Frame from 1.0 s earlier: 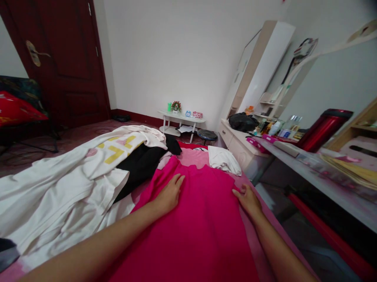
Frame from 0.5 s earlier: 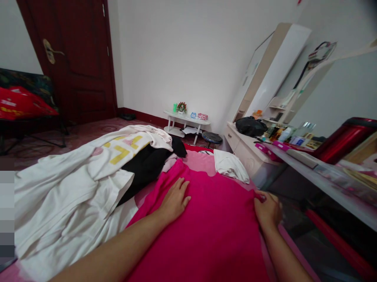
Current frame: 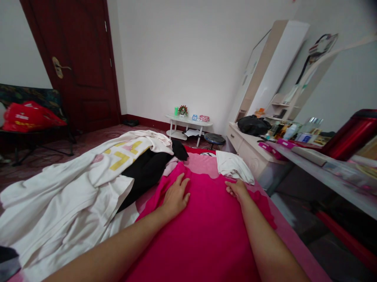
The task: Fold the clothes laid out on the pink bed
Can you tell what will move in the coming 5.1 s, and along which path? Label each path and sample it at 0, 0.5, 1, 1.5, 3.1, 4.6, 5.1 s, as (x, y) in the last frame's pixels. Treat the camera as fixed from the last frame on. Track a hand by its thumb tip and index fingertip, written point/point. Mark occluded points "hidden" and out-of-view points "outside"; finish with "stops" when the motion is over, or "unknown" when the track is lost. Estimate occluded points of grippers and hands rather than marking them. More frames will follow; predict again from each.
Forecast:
magenta T-shirt: (203, 231) (200, 230) (198, 230) (197, 230) (183, 235) (178, 266) outside
left hand: (187, 192)/(189, 178) (185, 170)/(189, 169) (190, 172)/(189, 172) (188, 163)/(190, 164) (158, 146)/(159, 151) unknown
right hand: (224, 179)/(227, 179) (229, 180)/(232, 179) (229, 180)/(233, 179) (230, 178)/(230, 176) (212, 189)/(217, 182) (203, 197)/(208, 199) unknown

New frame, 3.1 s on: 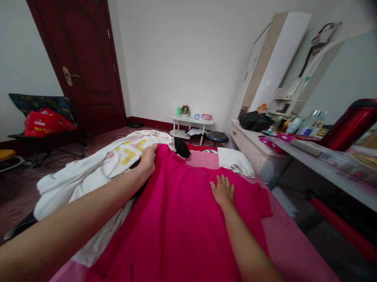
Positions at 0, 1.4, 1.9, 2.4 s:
magenta T-shirt: (186, 219) (183, 246) (183, 245) (207, 218)
right hand: (213, 182)/(218, 176) (204, 188)/(208, 190) unknown

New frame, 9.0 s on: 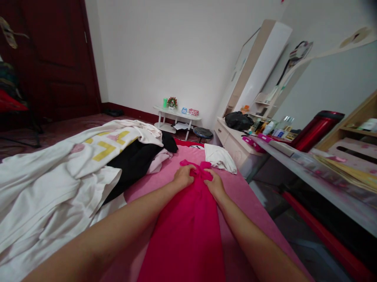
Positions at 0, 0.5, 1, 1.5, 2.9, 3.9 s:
magenta T-shirt: (188, 227) (182, 220) (185, 217) (184, 220) (185, 221) (191, 228)
left hand: (193, 175)/(197, 169) (180, 177)/(186, 170) outside/(183, 280) (166, 249)/(161, 248) outside outside/(182, 260)
right hand: (204, 175)/(203, 167) (205, 175)/(206, 169) (212, 279)/(206, 247) outside/(200, 272) (230, 246)/(232, 229) (239, 267)/(233, 257)

